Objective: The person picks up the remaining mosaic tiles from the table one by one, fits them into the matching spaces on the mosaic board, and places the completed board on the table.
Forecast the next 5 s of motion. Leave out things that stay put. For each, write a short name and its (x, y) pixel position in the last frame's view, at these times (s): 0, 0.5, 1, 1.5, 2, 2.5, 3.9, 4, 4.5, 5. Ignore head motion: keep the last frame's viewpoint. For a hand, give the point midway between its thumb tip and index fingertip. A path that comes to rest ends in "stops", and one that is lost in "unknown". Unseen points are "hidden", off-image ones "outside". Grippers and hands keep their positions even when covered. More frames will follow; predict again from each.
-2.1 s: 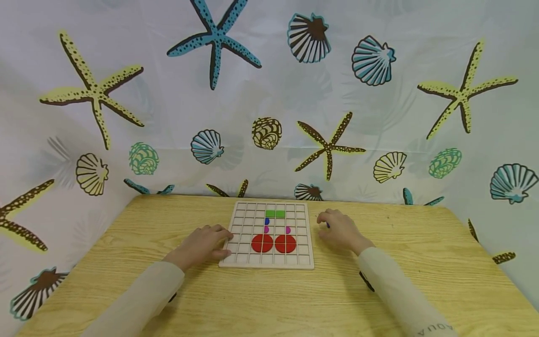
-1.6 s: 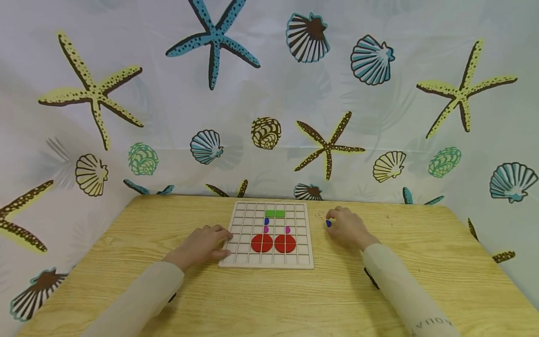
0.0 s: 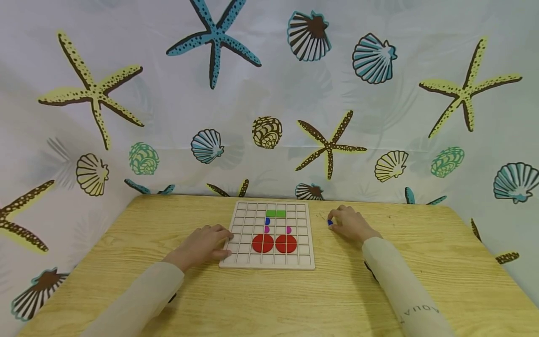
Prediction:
blue semicircle tile: (330, 222) (327, 220) (309, 219) (296, 221) (291, 218) (289, 219) stops
right hand: (309, 218) (306, 216) (291, 216) (279, 217) (274, 215) (272, 215) (277, 218) (277, 217) (289, 214) (309, 213)

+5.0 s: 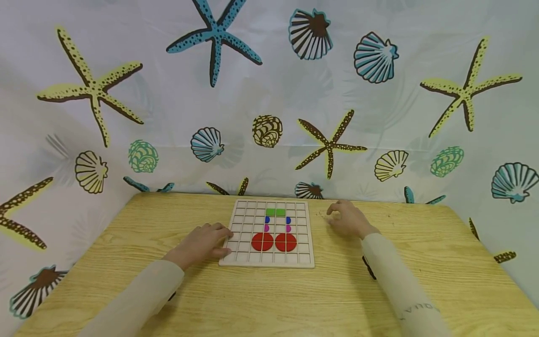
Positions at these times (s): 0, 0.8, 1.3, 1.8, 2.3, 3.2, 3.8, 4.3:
green square tile: (350, 222) (349, 222) (349, 222) (349, 222) (345, 221) (318, 218) (304, 214) (297, 213)
right hand: (308, 213) (326, 217) (326, 218) (327, 218) (323, 216) (298, 214) (285, 211) (279, 209)

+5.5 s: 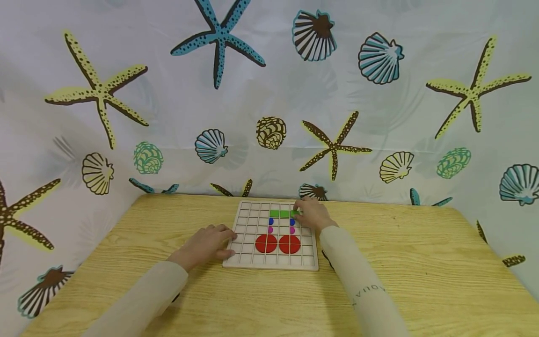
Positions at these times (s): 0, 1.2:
right hand: (278, 209) (289, 209)

